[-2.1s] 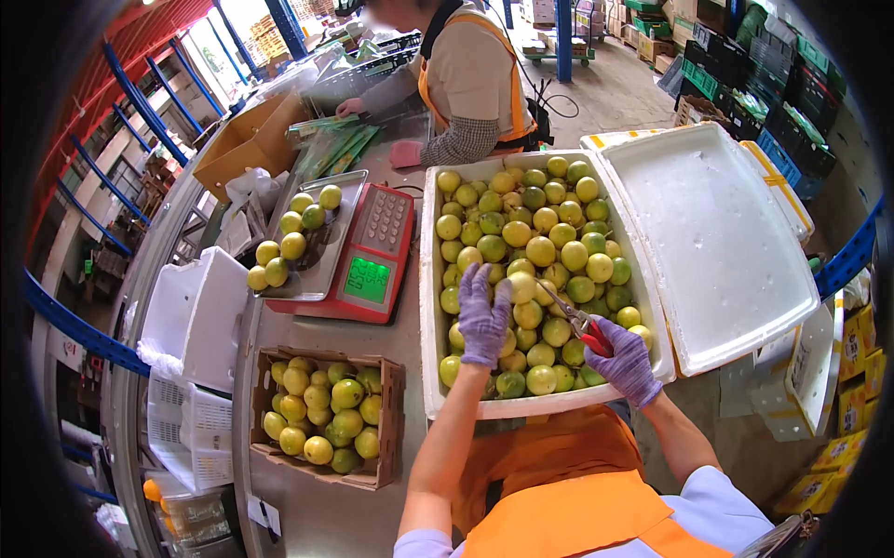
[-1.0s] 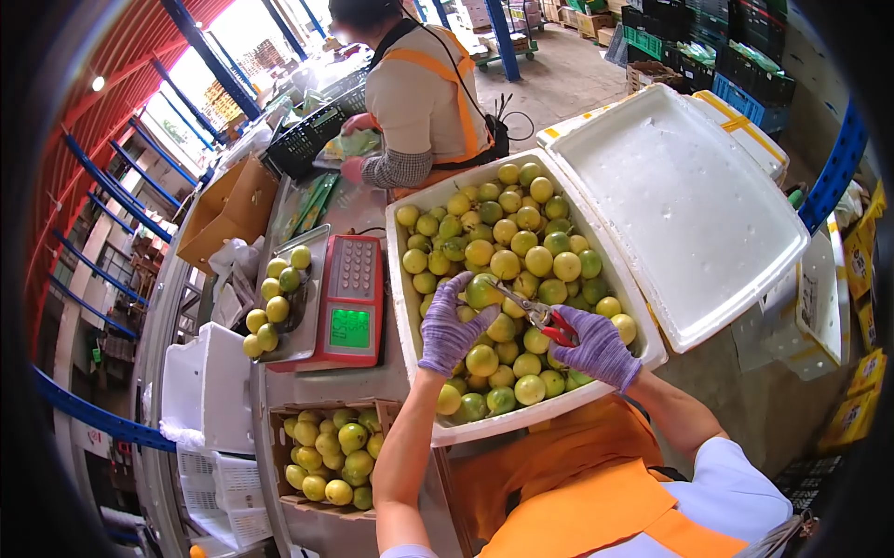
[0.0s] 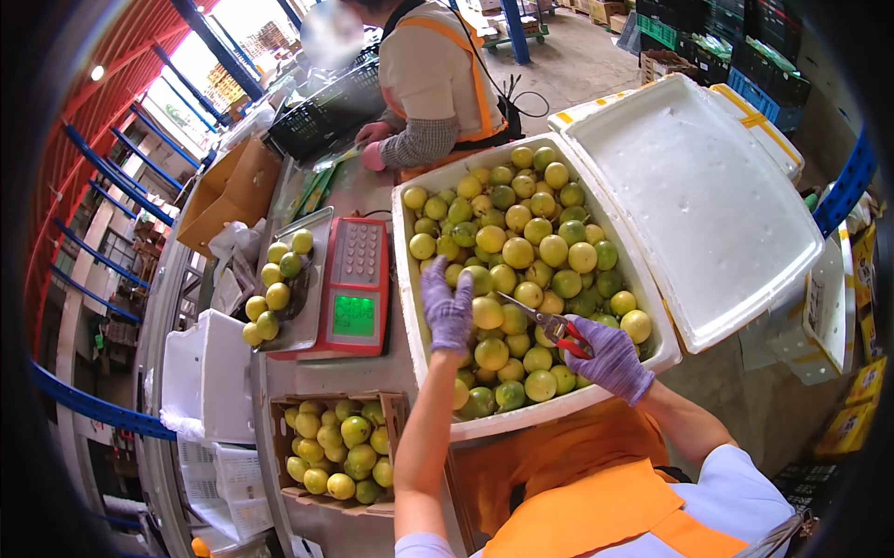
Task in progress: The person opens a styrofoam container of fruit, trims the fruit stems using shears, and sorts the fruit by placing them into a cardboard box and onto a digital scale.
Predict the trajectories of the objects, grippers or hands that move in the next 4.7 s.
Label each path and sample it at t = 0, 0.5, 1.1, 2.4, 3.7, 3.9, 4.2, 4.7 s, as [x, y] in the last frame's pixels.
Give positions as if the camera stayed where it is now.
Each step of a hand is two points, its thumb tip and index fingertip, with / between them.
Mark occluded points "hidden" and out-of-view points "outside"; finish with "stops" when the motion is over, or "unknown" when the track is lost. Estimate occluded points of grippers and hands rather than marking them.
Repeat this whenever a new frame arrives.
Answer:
red-handled shears: [557, 329] [564, 332] [570, 327] [564, 354] [632, 318] stops
yellow passion fruit: hidden hidden [412, 248] [464, 318] hidden hidden hidden hidden
yellow-green passion fruit: hidden hidden [439, 256] [478, 327] [507, 295] hidden hidden hidden
left hand: [463, 271]/[438, 257] [454, 261]/[431, 231] [405, 254]/[422, 240] [441, 312]/[482, 305] [515, 320]/[510, 282] [525, 307]/[512, 266] [540, 315]/[522, 279] [517, 352]/[489, 328]
right hand: [567, 355]/[568, 321] [574, 359]/[573, 319] [575, 348]/[576, 313] [570, 386]/[568, 352] [627, 343]/[626, 316] stops

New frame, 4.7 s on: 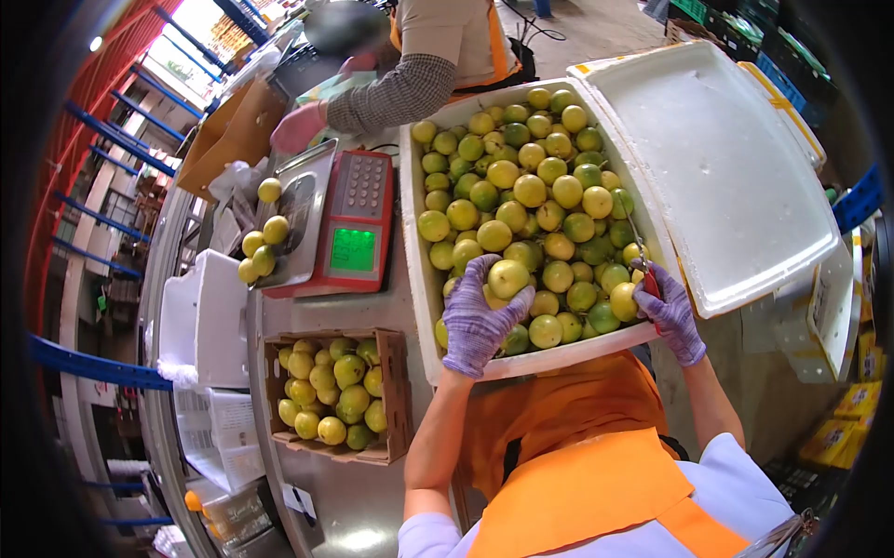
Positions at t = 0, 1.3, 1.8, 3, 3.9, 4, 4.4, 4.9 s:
red-handled shears: [645, 272] [645, 277] [650, 275] [618, 299] [578, 325] [571, 333] [555, 332] [572, 311]
large yellow passion fruit: [508, 279] [396, 367] [365, 411] [379, 382] stops
green passion fruit: hidden hidden hidden [486, 316] [466, 291] [454, 296] [439, 315] [503, 300]
left hand: [525, 290]/[496, 262] [411, 376]/[371, 358] [382, 413]/[343, 407] [467, 314]/[470, 307] [465, 292]/[443, 257] [439, 287]/[441, 266] [423, 302]/[436, 286] [502, 314]/[497, 288]
right hand: [638, 292]/[635, 267] [639, 288]/[634, 262] [642, 289]/[639, 259] [616, 330]/[616, 288] [603, 349]/[595, 308] [602, 354]/[588, 311] [587, 351]/[577, 317] [585, 343]/[573, 316]

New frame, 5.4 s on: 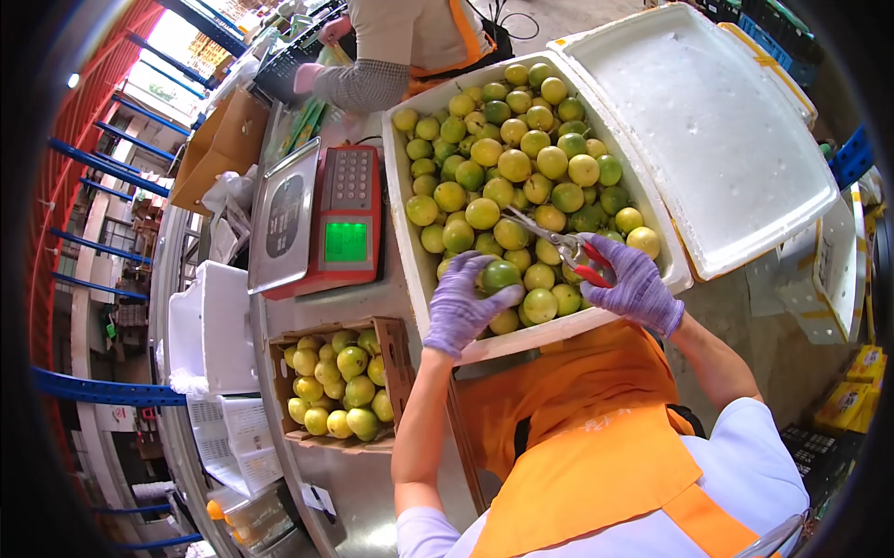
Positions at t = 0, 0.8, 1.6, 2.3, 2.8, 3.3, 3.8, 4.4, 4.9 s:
red-handled shears: [573, 250] [644, 240] [642, 240] [642, 245] [641, 244] [641, 241] [643, 242] [559, 257] [631, 235]
green passion fruit: [500, 278] [276, 227] [268, 180] stops
yellow-green passion fruit: hidden hidden hidden [255, 260] [240, 212] stops
light green passion fruit: hidden hidden hidden hidden hidden [254, 252] [266, 271] [266, 271] hidden
green passion fruit: hidden hidden hidden hidden hidden hidden hidden [484, 231] [286, 246]
left hand: [514, 292]/[489, 260] [293, 222]/[269, 224] [464, 210]/[442, 176] [319, 231]/[283, 217] [454, 222]/[443, 185] [312, 240]/[283, 225] [448, 246]/[421, 218] [500, 254]/[452, 193] [316, 255]/[286, 236]
right hand: [589, 285]/[585, 240] [641, 262]/[653, 218] [639, 264]/[648, 220] [639, 263]/[648, 219] [640, 263]/[645, 218] [639, 263]/[649, 218] [639, 263]/[647, 218] [581, 293]/[579, 242] [623, 270]/[628, 228]

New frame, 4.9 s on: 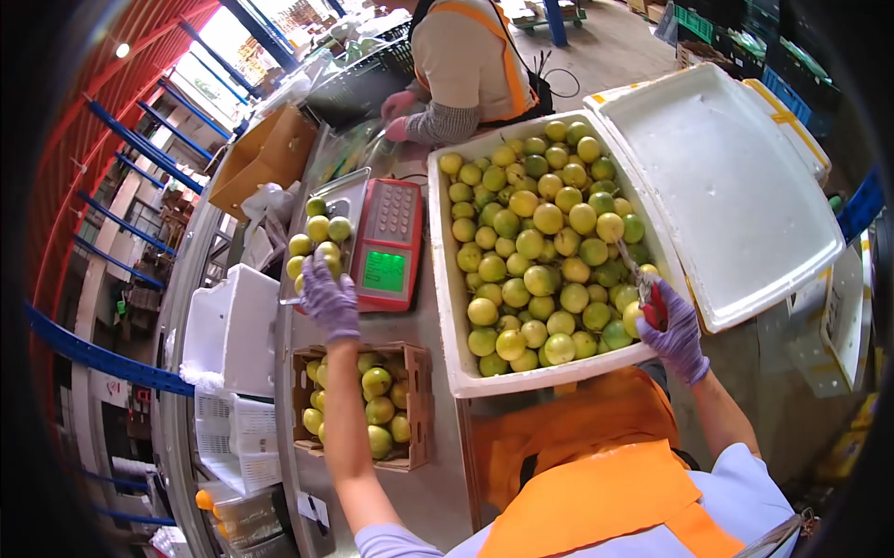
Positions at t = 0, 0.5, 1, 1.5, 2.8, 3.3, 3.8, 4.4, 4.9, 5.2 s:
red-handled shears: [647, 289] [621, 301] [635, 297] [593, 311] [522, 270] [523, 268] [626, 265] [618, 262] [601, 248] [603, 247]
yellow passion fruit: hidden hidden [540, 316] [500, 283] [478, 289] [471, 289] [464, 289] [471, 288] [479, 294] [477, 294]
green passion fruit: hidden hidden hidden [515, 300] [502, 325] [496, 324] [494, 322] [492, 322] [495, 331] [495, 330]
left hand: [359, 278]/[334, 255] [512, 358]/[511, 317] [524, 340]/[507, 304] [483, 284]/[503, 276] [492, 286]/[492, 282] [464, 287]/[490, 277] [461, 286]/[484, 279] [445, 284]/[485, 279] [452, 283]/[493, 284] [455, 285]/[492, 282]
right hand: [637, 319]/[644, 282] [620, 326]/[638, 280] [625, 321]/[643, 282] [608, 340]/[608, 290] [535, 296]/[542, 263] [525, 300]/[532, 265] [611, 281]/[617, 246] [626, 287]/[630, 253] [607, 266]/[618, 257] [611, 267]/[621, 254]

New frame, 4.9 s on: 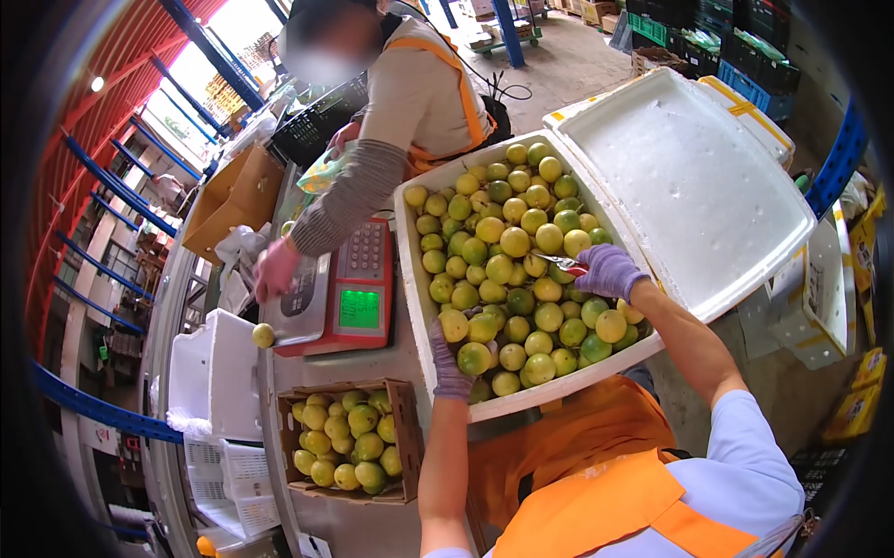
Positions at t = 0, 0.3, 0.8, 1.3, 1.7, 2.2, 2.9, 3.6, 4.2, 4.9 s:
red-handled shears: [570, 265] [572, 264] [566, 269] [563, 298] [547, 281] [591, 276] [619, 293] [617, 308] stops
yellow passion fruit: [451, 325] [450, 325] [455, 325] [447, 333] [448, 331] [281, 294] [286, 274] stops
green passion fruit: [474, 359] [473, 357] [474, 360] [466, 370] [466, 367] [374, 349] [294, 328] stops
yellow-green passion fruit: [482, 328] [481, 326] [485, 327] [482, 336] [483, 334] [301, 326] [283, 316] stops
large yellow passion fruit: hidden hidden hidden hidden hidden [521, 295] [528, 291] [452, 327] [325, 424] [334, 452]
left hand: [426, 316]/[467, 313] [429, 317]/[465, 311] [430, 318]/[470, 307] [416, 327]/[473, 304] [418, 323]/[475, 300] [298, 293]/[280, 292] [536, 304]/[523, 275] [426, 331]/[458, 308] [334, 422]/[309, 412] [505, 325]/[472, 310]
right hand: [578, 282]/[588, 272] [582, 283]/[590, 269] [583, 286]/[581, 264] [588, 312]/[563, 279] [550, 310]/[551, 275] [584, 301]/[584, 265] [606, 316]/[610, 276] [602, 329]/[602, 291] [607, 325]/[606, 288] [607, 337]/[608, 294]

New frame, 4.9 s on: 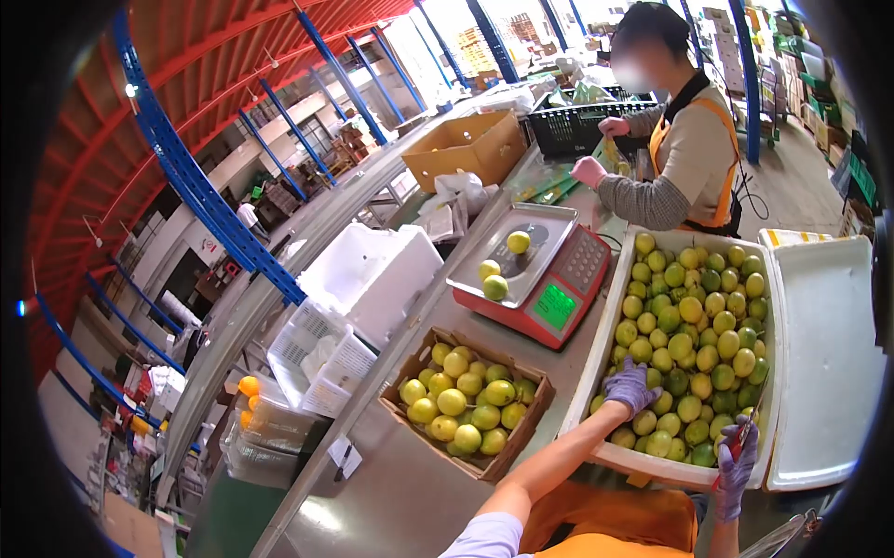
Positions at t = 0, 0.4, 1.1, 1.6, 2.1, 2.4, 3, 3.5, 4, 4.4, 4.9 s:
red-handled shears: [742, 435] [725, 431] [675, 427] [683, 414] [716, 416] [716, 423] [716, 429] [707, 437] [702, 424] [688, 412] [709, 418]
yellow-green passion fruit: hidden [652, 360] [629, 348] [648, 352] [586, 283] [533, 261] stops
yellow-green passion fruit: hidden hidden [632, 380] [643, 388] [597, 346] [570, 322] [521, 281] stops
yellow-green passion fruit: hidden hidden hidden hidden hidden hidden hidden hidden [662, 364] [648, 370] [642, 360]
left hand: [659, 393]/[642, 365] [646, 351]/[655, 350] [608, 339]/[643, 348] [649, 362]/[649, 346] [601, 298]/[583, 271] [542, 274]/[532, 246] [634, 363]/[640, 336] [643, 390]/[634, 360] [616, 344]/[655, 350] [661, 383]/[646, 357] [653, 374]/[632, 341]
right hand: [722, 450]/[745, 416] [707, 449]/[732, 411] [668, 450]/[683, 421] [673, 435]/[688, 409] [703, 425]/[709, 405] [704, 434]/[715, 412] [701, 443]/[716, 416] [692, 449]/[708, 419] [686, 446]/[705, 412] [683, 438]/[704, 398] [702, 428]/[714, 400]

